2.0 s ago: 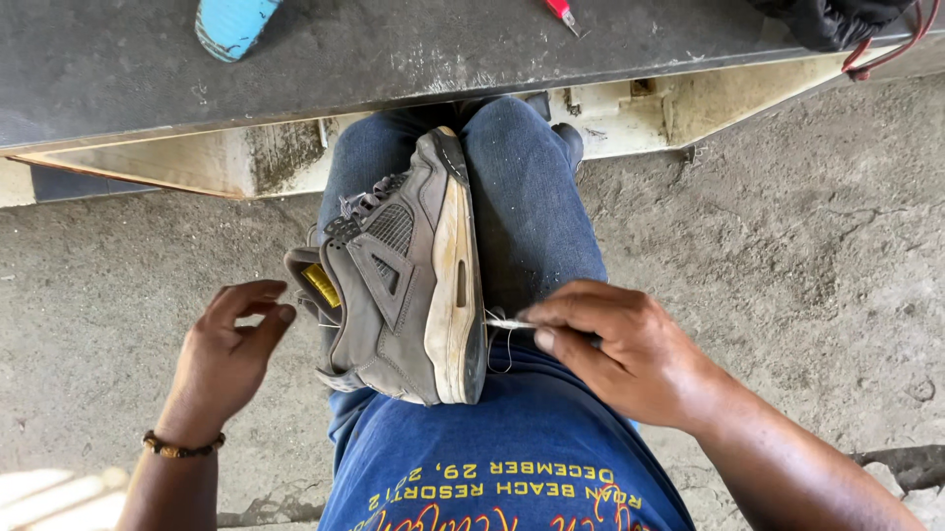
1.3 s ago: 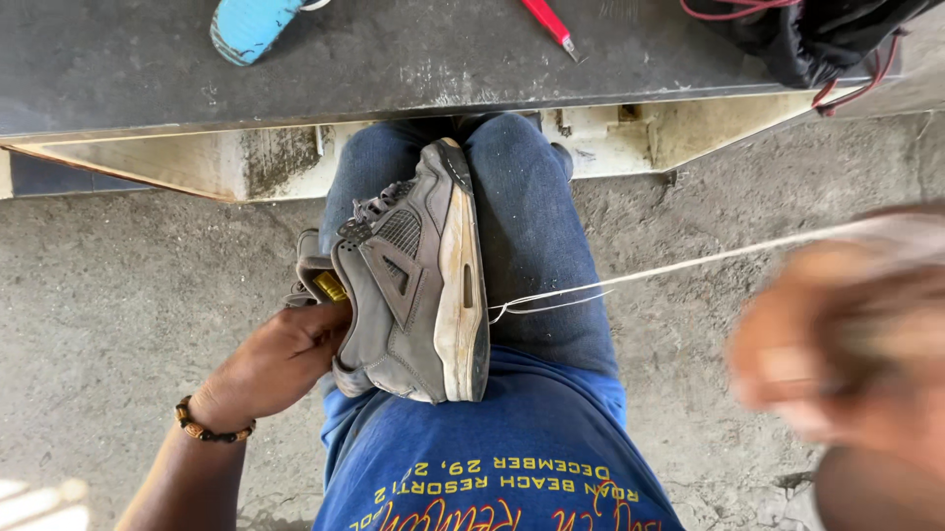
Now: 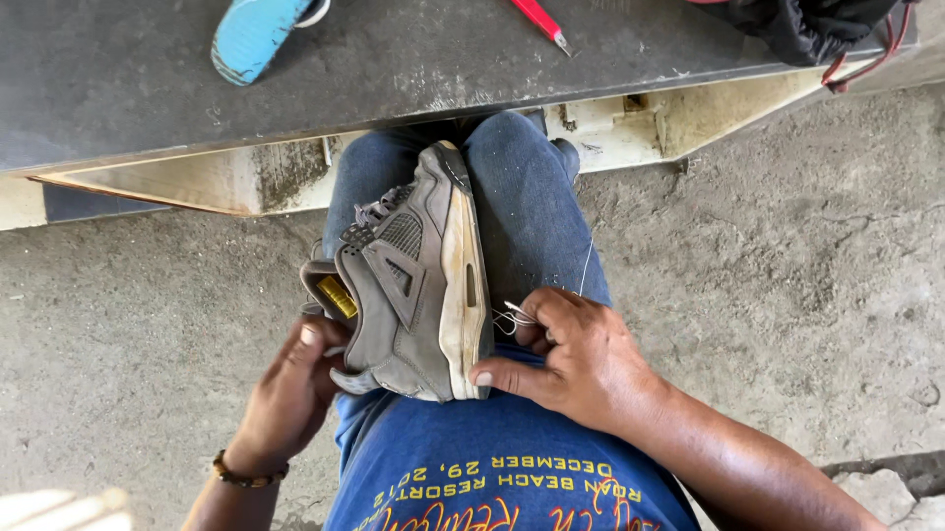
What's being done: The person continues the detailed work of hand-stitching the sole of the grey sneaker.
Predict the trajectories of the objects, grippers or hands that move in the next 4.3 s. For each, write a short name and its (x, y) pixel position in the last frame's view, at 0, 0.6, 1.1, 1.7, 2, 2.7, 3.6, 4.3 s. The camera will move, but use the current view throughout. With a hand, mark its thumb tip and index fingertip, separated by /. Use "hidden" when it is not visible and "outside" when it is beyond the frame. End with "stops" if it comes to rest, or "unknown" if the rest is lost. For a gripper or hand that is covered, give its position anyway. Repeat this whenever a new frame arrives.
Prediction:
stitching awl: (526, 316) (517, 311) (492, 338) (596, 281) (534, 361) (521, 359) (519, 364) (511, 366)
white thread: (511, 319) (503, 315) (566, 282) (539, 294) stops
left hand: (319, 355)/(344, 356) (333, 367)/(350, 358) (303, 347)/(265, 383) (416, 369)/(397, 360) (403, 388)/(413, 336) (400, 385)/(413, 337) (430, 395)/(449, 344) (435, 395)/(443, 341)
right hand: (482, 384)/(531, 349) (473, 391)/(519, 346) (459, 390)/(510, 362) (592, 296)/(575, 289) (552, 398)/(523, 350) (547, 389)/(516, 357) (553, 388)/(522, 360) (517, 378)/(507, 376)

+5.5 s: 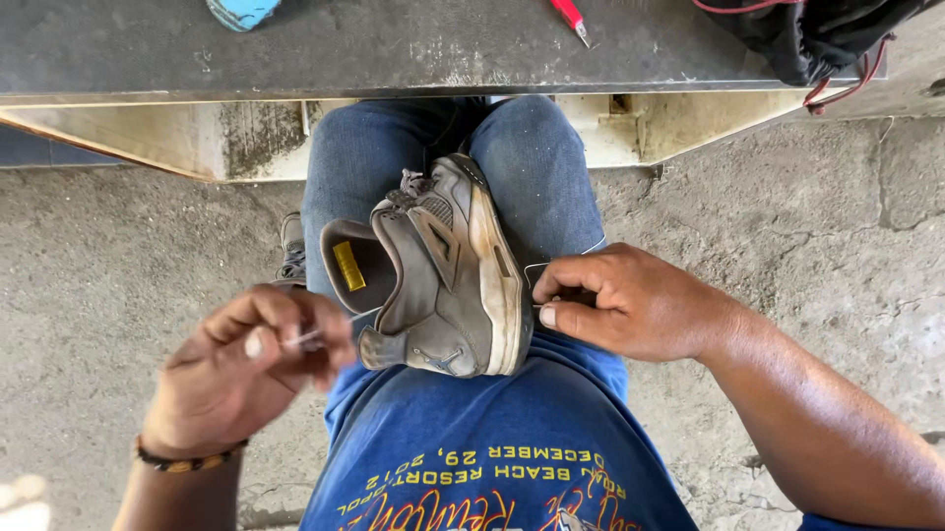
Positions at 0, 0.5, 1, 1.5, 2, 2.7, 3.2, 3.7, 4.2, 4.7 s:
grey sneaker: (436, 277) (460, 277) (454, 281) (468, 282) (470, 277) (466, 282) (442, 275) stops
stitching awl: (564, 299) (561, 309) (562, 331) (582, 332) (575, 330) (570, 309) (562, 307) (554, 316) (555, 324) (553, 310)
white thread: (351, 319) (574, 262) (569, 266) (573, 263) (572, 263) (576, 267) (528, 321) (553, 276) (548, 310) (558, 279)
left hand: (281, 342)/(296, 341) (454, 340)/(466, 323) (453, 361)/(473, 335) (470, 354)/(478, 348) (465, 350)/(477, 346) (446, 351)/(455, 333) (364, 316)/(360, 322) (293, 301)/(279, 286) (383, 343)/(355, 348) (397, 348)/(385, 341)
right hand: (549, 324)/(544, 317) (541, 341)/(575, 334) (547, 348)/(559, 351) (553, 372)/(594, 337) (552, 360)/(595, 344) (590, 339)/(580, 359) (509, 379)/(556, 350) (573, 341)/(560, 333) (587, 340)/(568, 326) (572, 337)/(556, 318)

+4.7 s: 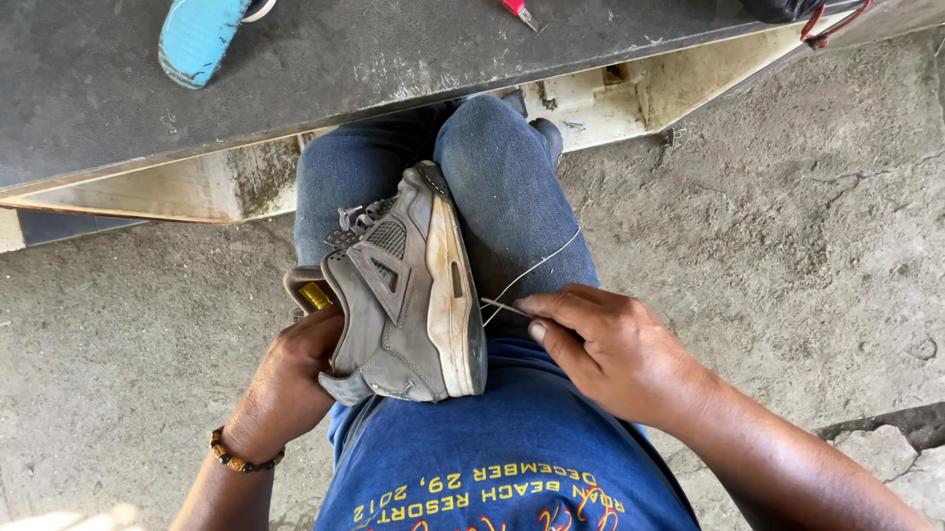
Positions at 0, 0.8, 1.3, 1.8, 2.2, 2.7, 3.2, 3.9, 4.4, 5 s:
grey sneaker: (399, 289) (395, 291) (374, 294) (393, 292) (369, 291) (353, 325) stops
stitching awl: (517, 311) (552, 324) (549, 320) (546, 315) (477, 325) (586, 220) (475, 169) (565, 335) (666, 396) (618, 385)
white thread: (520, 277) (511, 319) (551, 246) (498, 307) (553, 281) (521, 286) (471, 205) stops
left hand: (376, 366)/(364, 360) (373, 364)/(356, 361) (209, 395)/(218, 421) (333, 354)/(350, 362) (317, 345)/(274, 382) (280, 331)/(271, 320) (467, 227)/(470, 171) (567, 379)/(532, 354) (633, 440)/(656, 418) (609, 432)/(600, 412)
right hand: (538, 337)/(522, 318) (571, 345)/(563, 354) (614, 282)/(585, 214) (524, 362)/(523, 331) (449, 383)/(504, 354) (563, 238)/(542, 253) (492, 138)/(454, 148) (437, 98)/(446, 94) stops

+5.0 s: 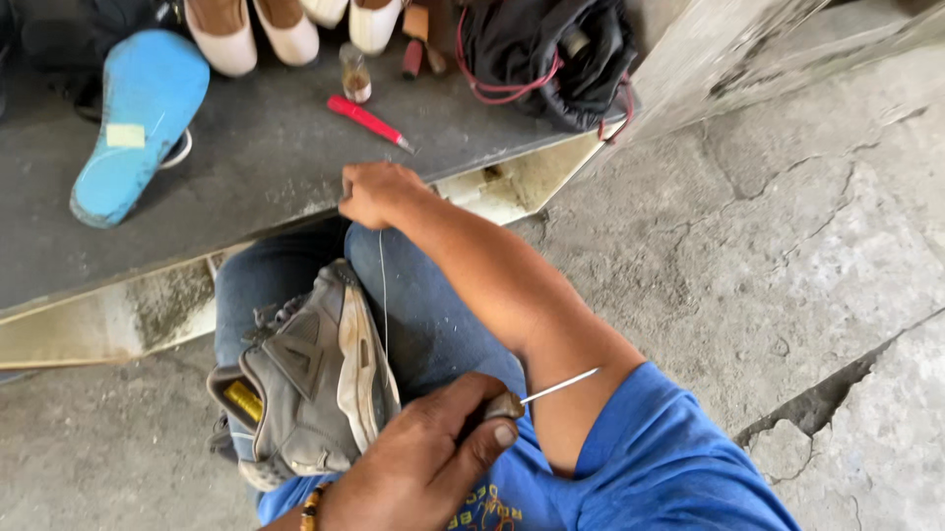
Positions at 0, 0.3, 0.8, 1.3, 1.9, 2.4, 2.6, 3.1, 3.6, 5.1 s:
grey sneaker: (310, 381) (310, 381) (310, 381) (310, 381) (310, 381) (310, 381) (310, 381) (296, 394) (270, 409) (303, 393)
stitching awl: (511, 404) (489, 449) (478, 446) (486, 429) (488, 424) (307, 312) (389, 307) (402, 358) (494, 300) (422, 417)
white thread: (384, 292) (384, 292) (384, 292) (384, 292) (384, 292) (384, 292) (384, 292) (384, 292) (398, 361) (414, 324)
left hand: (508, 440)/(505, 433) (498, 469)/(480, 457) (489, 471)/(464, 459) (508, 458)/(478, 429) (503, 457)/(476, 432) (321, 335)/(302, 314) (399, 369)/(365, 349) (322, 459)/(317, 409) (199, 480)/(250, 424) (312, 482)/(321, 421)
right hand: (340, 219)/(346, 215) (338, 218)/(346, 215) (338, 220)/(346, 215) (340, 223)/(347, 218) (336, 222)/(344, 218) (369, 293)/(334, 277) (385, 316)/(353, 325) (415, 390)/(364, 362) (475, 339)/(469, 333) (446, 440)/(416, 417)

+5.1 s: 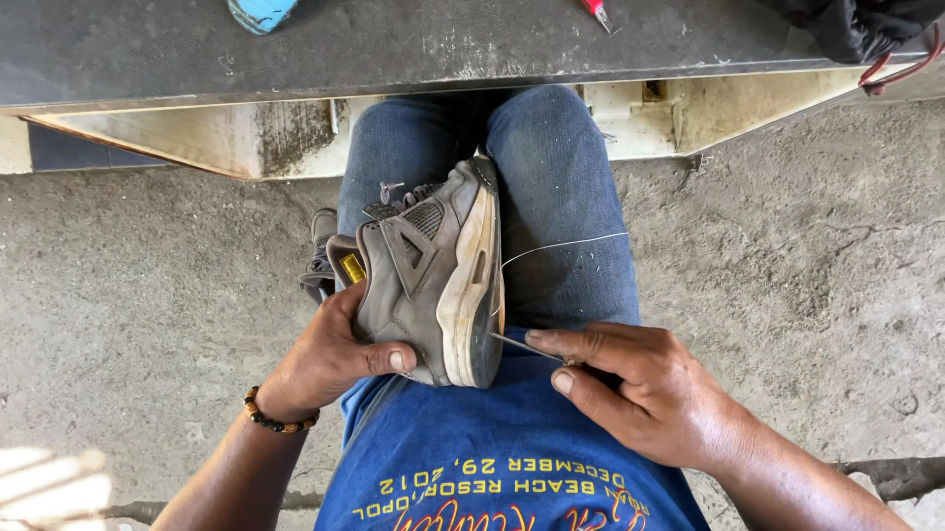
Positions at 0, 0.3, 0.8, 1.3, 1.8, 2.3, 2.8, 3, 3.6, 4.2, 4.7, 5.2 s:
grey sneaker: (428, 280) (429, 281) (441, 277) (445, 272) (445, 267) (455, 247) (483, 248) (486, 253) (479, 263) (500, 269) (499, 271) (491, 270)
stitching awl: (540, 351) (538, 349) (555, 360) (546, 358) (524, 349) (614, 270) (621, 277) (613, 287) (578, 314) (613, 322) (626, 319) (609, 321)
white thread: (558, 245) (558, 245) (558, 245) (558, 245) (558, 245) (366, 264) (591, 236) (596, 231) (587, 238) stops
left hand: (407, 366)/(423, 305) (420, 367)/(424, 308) (459, 384)/(447, 323) (466, 384)/(424, 352) (470, 377)/(428, 347) (363, 295)/(357, 269) (372, 279)/(389, 280) (444, 304)/(458, 298) (469, 349)/(487, 325) (486, 341)/(502, 327) (499, 338)/(514, 318) (486, 330)/(499, 307)
right hand: (561, 386)/(533, 348) (570, 380)/(534, 345) (596, 394)/(561, 359) (574, 384)/(545, 359) (535, 366)/(556, 375) (595, 294)/(598, 299) (601, 297)/(601, 298) (595, 307)/(589, 309) (583, 342)/(600, 344) (581, 355)/(640, 348) (582, 361)/(652, 353) (587, 344)/(646, 345)

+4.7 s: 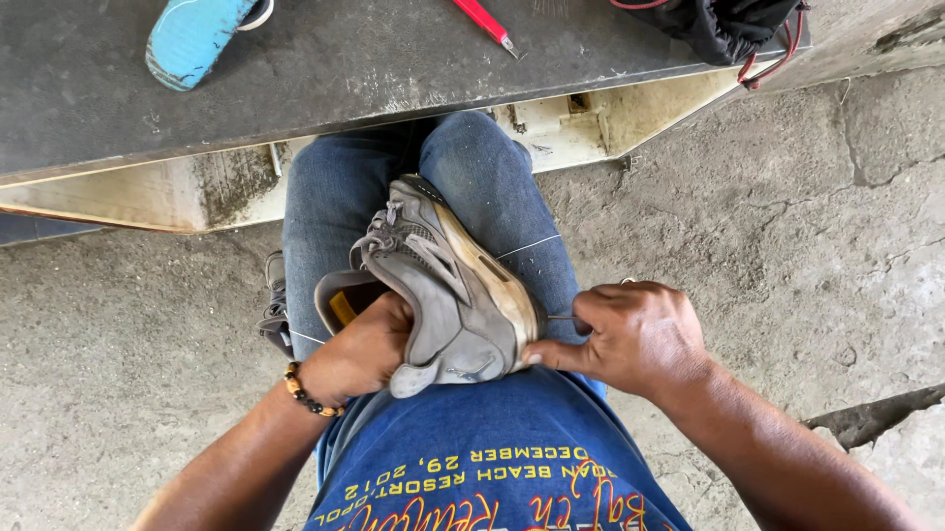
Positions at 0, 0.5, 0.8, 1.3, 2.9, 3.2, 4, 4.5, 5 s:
grey sneaker: (440, 289) (434, 290) (424, 293) (389, 290) (391, 290) (391, 290) (385, 289) (402, 292) (388, 298)
stitching awl: (564, 317) (550, 321) (537, 305) (511, 309) hidden (512, 295) (479, 329) (549, 270) (511, 328)
white thread: (529, 246) (528, 248) (517, 255) (490, 326) (589, 285) (490, 309) (539, 274) (515, 281) (529, 284)
left hand: (451, 353)/(464, 332) (438, 347)/(449, 323) (421, 348)/(431, 322) (294, 308)/(290, 319) (284, 358)/(287, 369) (205, 372)/(230, 368) (303, 326)/(260, 363) (428, 368)/(402, 320) (381, 364)/(379, 311)
right hand: (530, 362)/(592, 345) (532, 345)/(587, 338) (538, 339)/(546, 353) (457, 372)/(506, 343) unknown

